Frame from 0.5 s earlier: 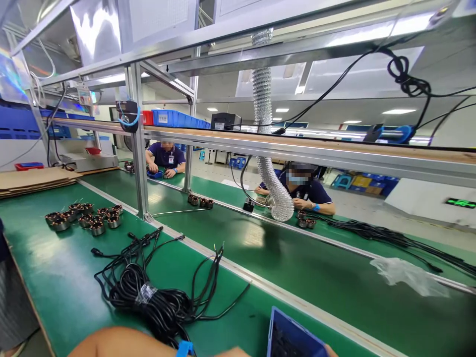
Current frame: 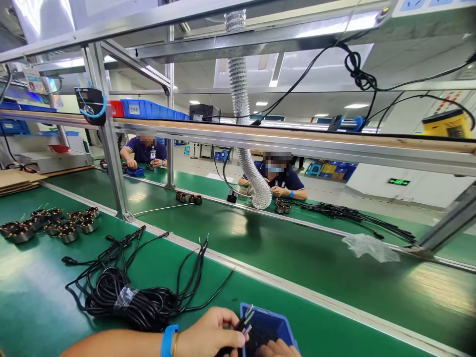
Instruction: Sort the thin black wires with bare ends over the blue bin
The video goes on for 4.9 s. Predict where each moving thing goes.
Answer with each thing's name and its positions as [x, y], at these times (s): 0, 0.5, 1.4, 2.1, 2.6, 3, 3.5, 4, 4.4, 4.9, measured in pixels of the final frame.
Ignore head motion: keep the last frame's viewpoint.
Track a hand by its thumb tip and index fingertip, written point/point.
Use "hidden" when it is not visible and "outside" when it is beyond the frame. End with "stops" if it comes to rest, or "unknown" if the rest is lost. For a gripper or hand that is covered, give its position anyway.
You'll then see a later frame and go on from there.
bunch of thin black wires with bare ends: [242, 323] [249, 316] [247, 321] [248, 322] [248, 324] [251, 327] [249, 326] [251, 325] [251, 325] [246, 311]
left hand: [250, 343]/[241, 336] [260, 330]/[253, 330] [262, 338]/[249, 334] [262, 338]/[250, 337] [261, 342]/[252, 343] [266, 347]/[257, 347] [262, 340]/[250, 337] [261, 341]/[251, 340] [250, 341]/[248, 334] [252, 325]/[249, 323]

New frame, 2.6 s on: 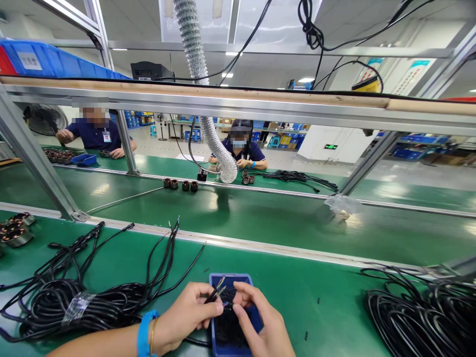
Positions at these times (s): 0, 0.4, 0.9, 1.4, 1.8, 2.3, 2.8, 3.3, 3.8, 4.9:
bunch of thin black wires with bare ends: [215, 295] [217, 297] [217, 295] [218, 295] [217, 295] [212, 285] [218, 291] [219, 293] [219, 293] [217, 300]
left hand: [226, 308]/[219, 310] [229, 311]/[224, 311] [226, 306]/[218, 305] [226, 307]/[218, 307] [216, 310]/[215, 303] [217, 297]/[215, 295] [221, 305]/[218, 300] [224, 306]/[220, 301] [228, 303]/[222, 306] [227, 312]/[220, 310]
right hand: [238, 305]/[233, 288] [235, 305]/[231, 293] [228, 305]/[225, 314] [233, 300]/[229, 291] [230, 308]/[223, 297] [229, 332]/[225, 342] [229, 305]/[223, 312] [243, 298]/[235, 303] [239, 297]/[237, 293] [236, 301]/[235, 296]

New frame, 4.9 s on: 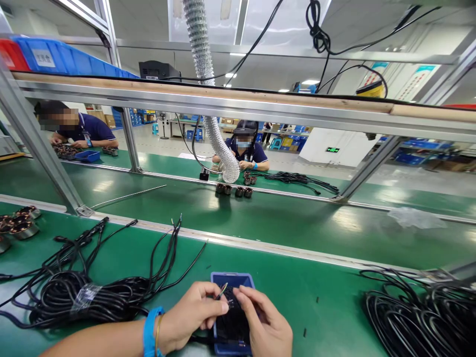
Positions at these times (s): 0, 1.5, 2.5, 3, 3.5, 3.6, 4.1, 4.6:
bunch of thin black wires with bare ends: [220, 295] [213, 293] [213, 290] [223, 293] [229, 293] [230, 294] [230, 296] [230, 300]
left hand: [230, 306]/[222, 305] [223, 312]/[213, 299] [216, 303]/[214, 302] [227, 295]/[224, 300] [234, 294]/[224, 300] [234, 296]/[224, 301] [238, 299]/[228, 306] [232, 303]/[227, 307]
right hand: [239, 296]/[237, 291] [229, 301]/[228, 305] unknown

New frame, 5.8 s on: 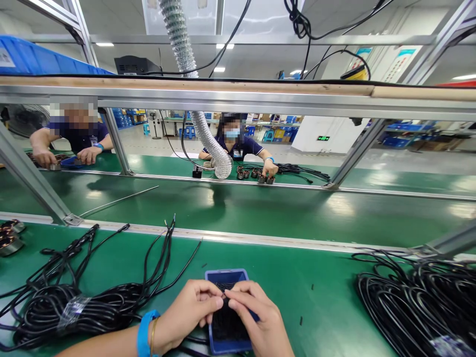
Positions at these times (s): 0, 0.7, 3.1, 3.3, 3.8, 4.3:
bunch of thin black wires with bare ends: [223, 297] [221, 303] [221, 291] [214, 280] [213, 279] [215, 285]
left hand: [228, 301]/[223, 303] [222, 306]/[219, 310] [226, 322]/[233, 309] [223, 306]/[217, 289] [224, 298]/[218, 296] [224, 303]/[219, 303]
right hand: [234, 297]/[225, 294] [229, 298]/[225, 298] [216, 292]/[217, 284] [225, 294]/[221, 298] [234, 289]/[231, 297] [233, 289]/[229, 295]

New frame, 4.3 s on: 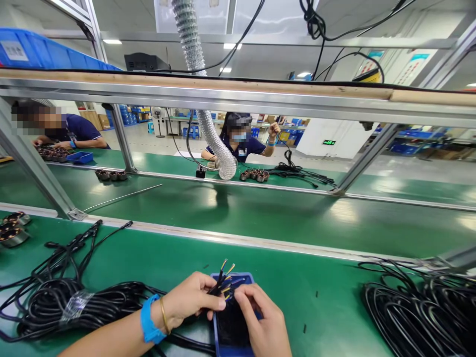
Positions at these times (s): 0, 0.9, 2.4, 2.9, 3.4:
right hand: [237, 293]/[232, 298] [233, 304]/[226, 307] unknown

